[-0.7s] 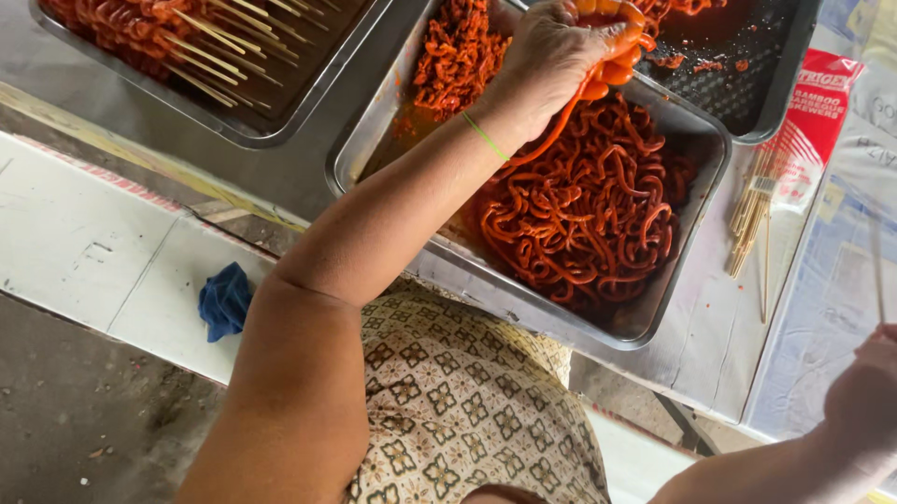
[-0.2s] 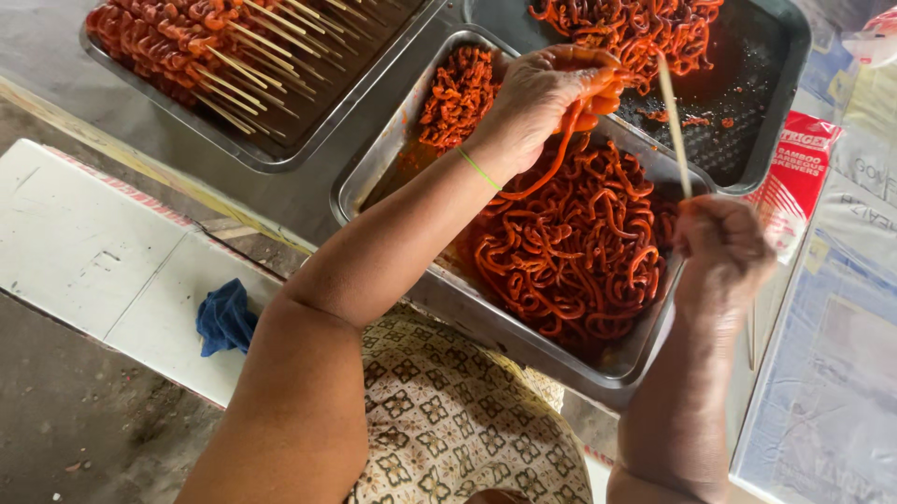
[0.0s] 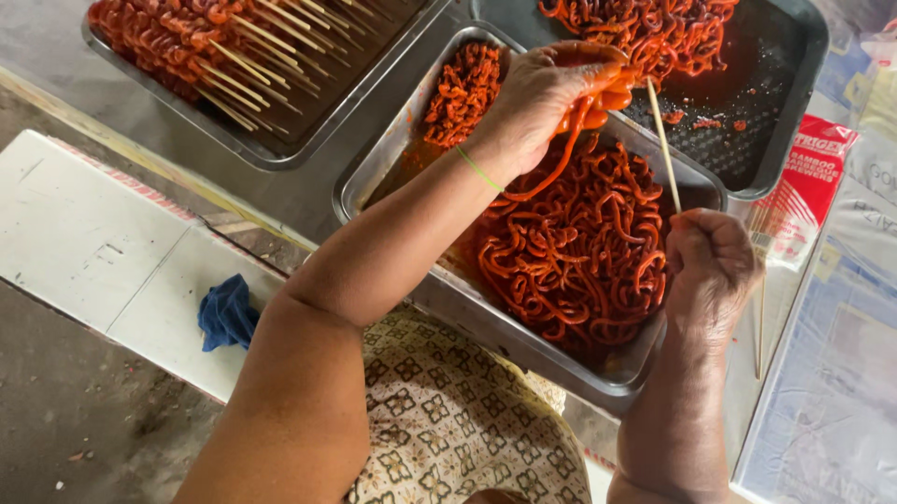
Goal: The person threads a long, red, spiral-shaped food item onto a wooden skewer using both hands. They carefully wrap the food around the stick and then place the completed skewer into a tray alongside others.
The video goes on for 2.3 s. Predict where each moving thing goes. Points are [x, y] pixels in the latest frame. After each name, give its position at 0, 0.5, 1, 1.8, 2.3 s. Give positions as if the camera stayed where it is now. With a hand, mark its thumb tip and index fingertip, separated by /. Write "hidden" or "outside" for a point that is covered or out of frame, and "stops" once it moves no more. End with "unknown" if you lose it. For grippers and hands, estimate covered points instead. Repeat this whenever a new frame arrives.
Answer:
long red food strand: [589, 109] [592, 119] [604, 136] [611, 127] [610, 117]
left hand: [606, 65]/[619, 59] [615, 78]/[629, 66] [634, 100]/[643, 93] [620, 100]/[629, 96] [610, 89]/[624, 76]
right hand: [683, 225]/[682, 223] [676, 227]/[672, 223] [675, 227]/[674, 224] [695, 229]/[703, 221] [686, 231]/[695, 221]

